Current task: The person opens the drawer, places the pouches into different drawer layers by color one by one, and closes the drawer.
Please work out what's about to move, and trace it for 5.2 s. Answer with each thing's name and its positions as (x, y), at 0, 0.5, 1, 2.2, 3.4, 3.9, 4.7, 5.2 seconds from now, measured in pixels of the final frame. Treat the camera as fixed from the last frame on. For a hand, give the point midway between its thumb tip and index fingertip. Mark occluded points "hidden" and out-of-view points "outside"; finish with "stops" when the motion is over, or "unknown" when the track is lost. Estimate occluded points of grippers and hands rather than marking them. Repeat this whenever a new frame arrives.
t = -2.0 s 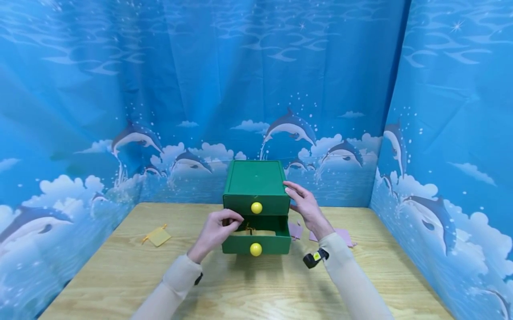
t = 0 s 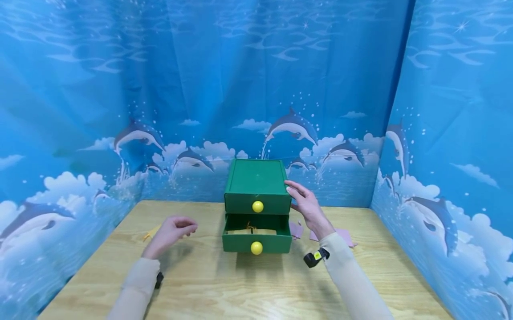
yellow drawstring pouch: (152, 234) (152, 234) (152, 234) (165, 232) (174, 240) (176, 242) (188, 232) (197, 222)
left hand: (195, 226) (178, 225) (169, 226) (158, 230) (168, 238) (169, 241) (182, 229) (190, 219)

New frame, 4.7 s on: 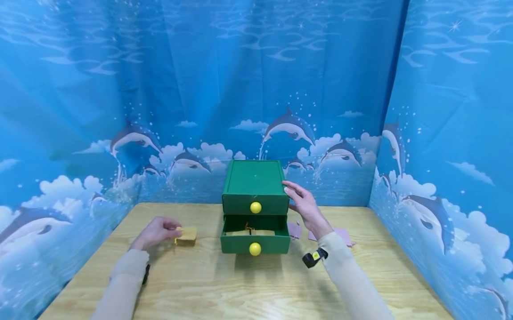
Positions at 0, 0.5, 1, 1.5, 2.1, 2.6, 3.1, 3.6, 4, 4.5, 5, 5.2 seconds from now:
yellow drawstring pouch: (186, 234) (194, 224) (203, 220) (205, 216) (209, 215) (213, 213) (218, 217) (226, 215) (236, 216) (243, 216) (250, 225) (251, 225)
left hand: (180, 231) (188, 221) (196, 218) (198, 216) (203, 214) (205, 212) (211, 215) (219, 214) (228, 216) (234, 216) (243, 225) (244, 226)

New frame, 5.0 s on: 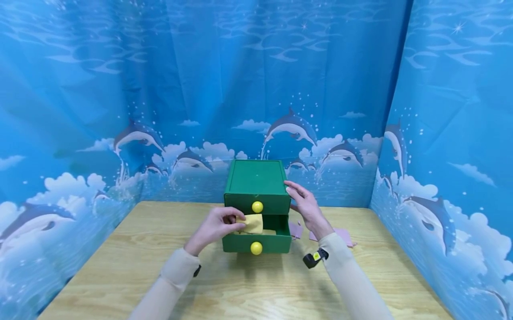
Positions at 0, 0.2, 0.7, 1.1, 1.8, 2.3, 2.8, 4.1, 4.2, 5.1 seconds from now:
left hand: (244, 224) (245, 225) (247, 229) (248, 230) (246, 226) (248, 225) (254, 237) (261, 253) (261, 252) (263, 244)

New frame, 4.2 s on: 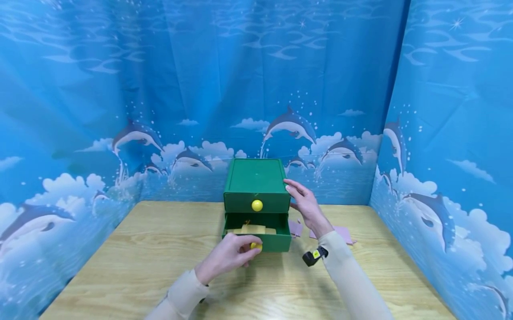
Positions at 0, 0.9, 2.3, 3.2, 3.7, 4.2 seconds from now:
green drawer with yellow knob: (256, 239) (257, 234) (257, 228) (257, 224) stops
left hand: (261, 251) (263, 242) (263, 231) (263, 226) (262, 226) (255, 224)

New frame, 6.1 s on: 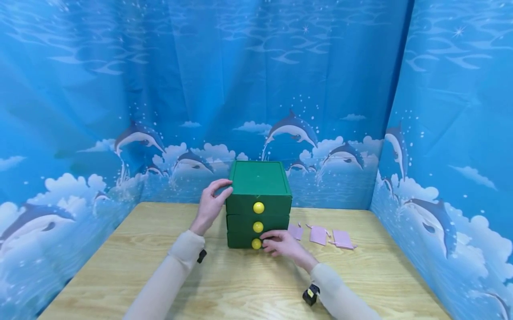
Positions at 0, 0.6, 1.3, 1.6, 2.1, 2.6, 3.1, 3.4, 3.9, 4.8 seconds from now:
green drawer with yellow knob: (256, 241) (257, 241) (256, 242) (256, 246) (256, 249) (256, 253) (256, 257) stops
right hand: (261, 241) (255, 244) (253, 246) (253, 250) (253, 257) (253, 262) (254, 267) (253, 270) (253, 271) (266, 252)

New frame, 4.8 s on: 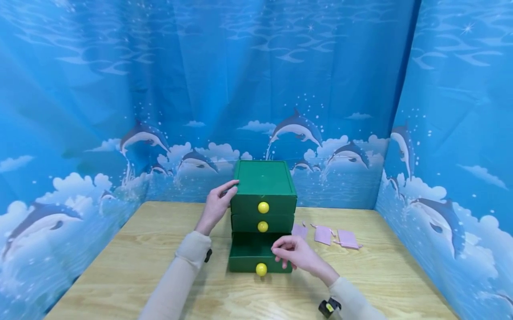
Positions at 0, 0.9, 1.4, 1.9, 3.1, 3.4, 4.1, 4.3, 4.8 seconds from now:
right hand: (271, 252) (294, 240) (305, 240) (312, 238) (342, 235) (347, 238) (348, 244) stops

